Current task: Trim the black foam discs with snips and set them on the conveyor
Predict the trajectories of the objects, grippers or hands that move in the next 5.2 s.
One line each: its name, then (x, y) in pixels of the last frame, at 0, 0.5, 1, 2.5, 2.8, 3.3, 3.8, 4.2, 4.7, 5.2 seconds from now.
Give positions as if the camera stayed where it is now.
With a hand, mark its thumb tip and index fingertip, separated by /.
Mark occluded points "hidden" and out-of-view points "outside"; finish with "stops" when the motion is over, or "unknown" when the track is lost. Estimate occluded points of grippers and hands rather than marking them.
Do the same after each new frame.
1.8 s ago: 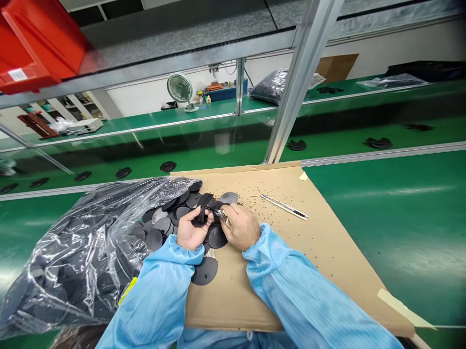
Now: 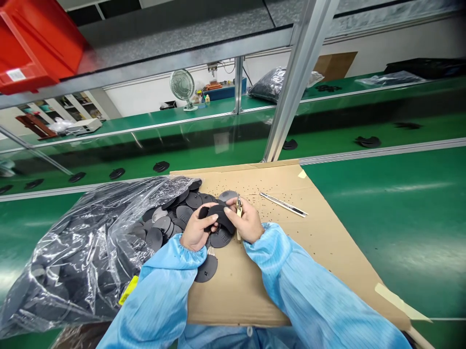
metal snips with cream handles: (239, 211) (243, 213) (222, 217) (239, 214) (243, 210) stops
bunch of black foam discs: (217, 214) (217, 210) (206, 214) (214, 211) (214, 209) stops
left hand: (217, 215)/(215, 206) (218, 210)/(215, 209) (210, 212)/(207, 209) (212, 207)/(209, 210) (209, 211)/(205, 203) (205, 205)/(201, 203) (207, 204)/(202, 196) (209, 206)/(203, 200) (202, 204)/(200, 198) (206, 204)/(202, 198)
right hand: (226, 209)/(227, 205) (229, 210)/(233, 211) (224, 218)/(220, 212) (226, 211)/(225, 206) (231, 206)/(232, 206) stops

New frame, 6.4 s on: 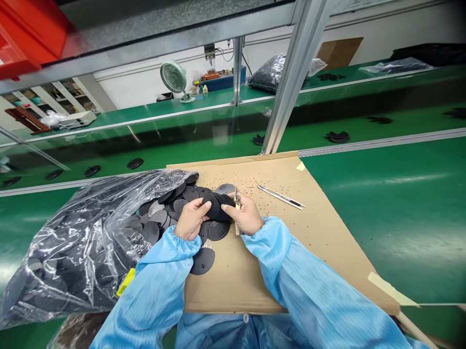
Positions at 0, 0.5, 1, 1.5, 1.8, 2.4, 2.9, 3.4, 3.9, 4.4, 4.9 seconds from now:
metal snips with cream handles: (237, 206) (238, 206) (238, 206) (239, 206) (241, 210) (238, 221) (237, 217) (237, 209) stops
left hand: (212, 203)/(212, 201) (213, 204)/(214, 203) (213, 203)/(216, 201) (207, 205)/(209, 205) (206, 209)/(206, 209) (202, 218)/(201, 215) (208, 210)/(206, 207) (214, 204)/(214, 200) (214, 203)/(210, 200) (214, 203)/(205, 190) (206, 203)/(208, 200)
right hand: (223, 206)/(224, 202) (223, 205)/(225, 201) (222, 204)/(226, 200) (223, 203)/(226, 200) (224, 207)/(225, 205) (223, 216)/(222, 214) (223, 213)/(222, 211) (222, 206)/(225, 204) (219, 205)/(225, 202) (224, 203)/(228, 201) (224, 206)/(224, 196)

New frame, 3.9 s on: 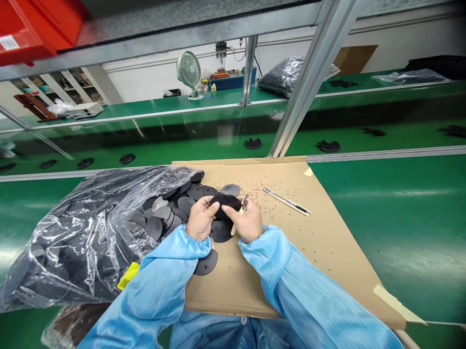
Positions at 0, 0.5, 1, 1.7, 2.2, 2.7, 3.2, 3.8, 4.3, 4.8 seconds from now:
metal snips with cream handles: (242, 208) (245, 209) (242, 209) (240, 215) (237, 217) (245, 206) (241, 214) (250, 209) (255, 204) (256, 206)
bunch of black foam discs: (225, 205) (223, 204) (220, 201) (216, 203) (214, 211) (213, 202) (218, 206) (207, 196) (169, 141) (172, 152)
bunch of black foam discs: (253, 144) (253, 144) (253, 144) (253, 144) (253, 144) (253, 144) (253, 144) (253, 144) (253, 144) (257, 135)
left hand: (220, 203)/(215, 200) (220, 203)/(211, 189) (211, 202)/(213, 200) (216, 198)/(211, 194) (216, 205)/(222, 203) (211, 204)/(212, 204) (213, 208)/(223, 209) (207, 194)/(202, 191) (179, 144)/(174, 139) (239, 147)/(229, 140)
right hand: (224, 205)/(230, 202) (230, 204)/(234, 202) (230, 207)/(230, 196) (231, 210)/(229, 214) (224, 214)/(222, 211) (233, 200)/(230, 199) (231, 203)/(227, 199) (244, 192)/(240, 190) (251, 191)/(245, 192) (244, 200)/(252, 193)

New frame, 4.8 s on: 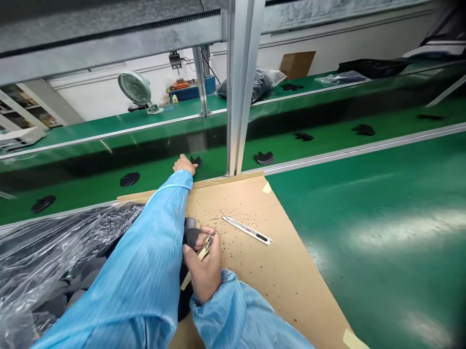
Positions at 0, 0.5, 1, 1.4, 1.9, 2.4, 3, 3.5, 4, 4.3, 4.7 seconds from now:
metal snips with cream handles: (204, 249) (192, 255) (177, 254) (176, 256) (176, 256) (181, 251) (167, 270) (167, 271) (193, 238) (200, 233) (205, 236)
bunch of black foam discs: (195, 162) (163, 203) outside (54, 341) outside (84, 315) outside outside outside (66, 339) (60, 332)
right hand: (188, 246)/(201, 230) (172, 250)/(188, 233) (165, 259)/(172, 232) (168, 261)/(168, 242) (179, 262)/(169, 246) (176, 258)/(172, 238) (167, 279)/(161, 256) (175, 279)/(166, 261) (186, 247)/(189, 232) (193, 244)/(196, 228) (185, 242)/(189, 232)

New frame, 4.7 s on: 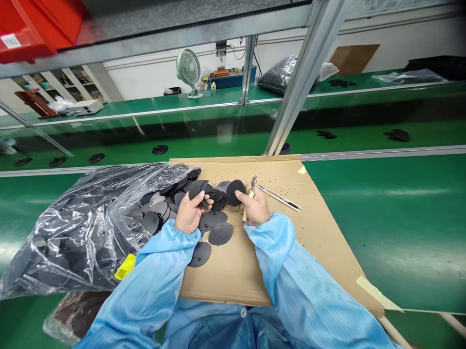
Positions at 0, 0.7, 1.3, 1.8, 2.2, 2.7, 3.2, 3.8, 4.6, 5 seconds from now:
metal snips with cream handles: (252, 191) (235, 202) (232, 205) (230, 206) (231, 205) (232, 207) (229, 212) (230, 209) (238, 209) (237, 208)
bunch of black foam discs: (202, 192) (206, 196) (208, 195) (208, 198) (211, 203) (213, 204) (211, 202) (208, 202) (214, 206) (215, 207)
single black foam disc: (235, 192) (222, 199) (215, 195) hidden hidden hidden hidden hidden hidden hidden
left hand: (206, 192)/(201, 192) (215, 200)/(208, 191) (214, 198)/(210, 190) (214, 198)/(212, 193) (215, 203)/(214, 199) (217, 204)/(215, 201) (211, 199)/(214, 197) (211, 198)/(211, 189) (213, 207)/(212, 208) (211, 209)/(212, 208)
right hand: (236, 192)/(237, 188) (225, 201)/(225, 199) (220, 203)/(225, 209) (221, 206)/(222, 207) (218, 204)/(226, 212) (218, 205)/(228, 213) (219, 207)/(213, 205) (218, 206)/(213, 201) (227, 201)/(226, 197) (227, 201)/(227, 198)

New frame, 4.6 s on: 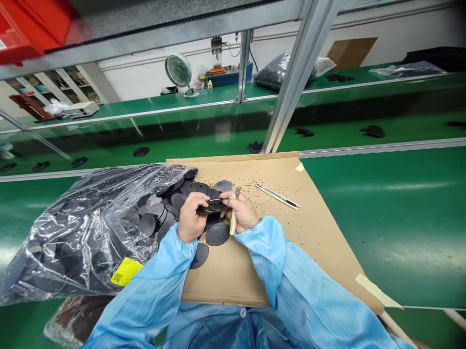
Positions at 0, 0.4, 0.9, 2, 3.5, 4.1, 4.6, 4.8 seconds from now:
metal snips with cream handles: (234, 208) (233, 207) (246, 201) (243, 195) (216, 205) (217, 204) (224, 202) (224, 201)
bunch of black foam discs: (213, 206) (213, 206) (190, 171) (171, 152) stops
bunch of black foam discs: (256, 147) (256, 147) (256, 147) (249, 133) (200, 196) (203, 195) stops
left hand: (209, 208)/(208, 208) (208, 209)/(208, 209) (198, 172)/(192, 165) (239, 137)/(236, 134) (198, 197)/(195, 188) (200, 195)/(196, 189) (199, 192)/(194, 185) (196, 189)/(194, 186)
right hand: (223, 200)/(223, 196) (223, 201)/(224, 197) (241, 184)/(239, 186) (233, 188)/(246, 183) (212, 208)/(211, 196) (217, 207)/(210, 203) (219, 202)/(215, 193) (218, 203)/(214, 194)

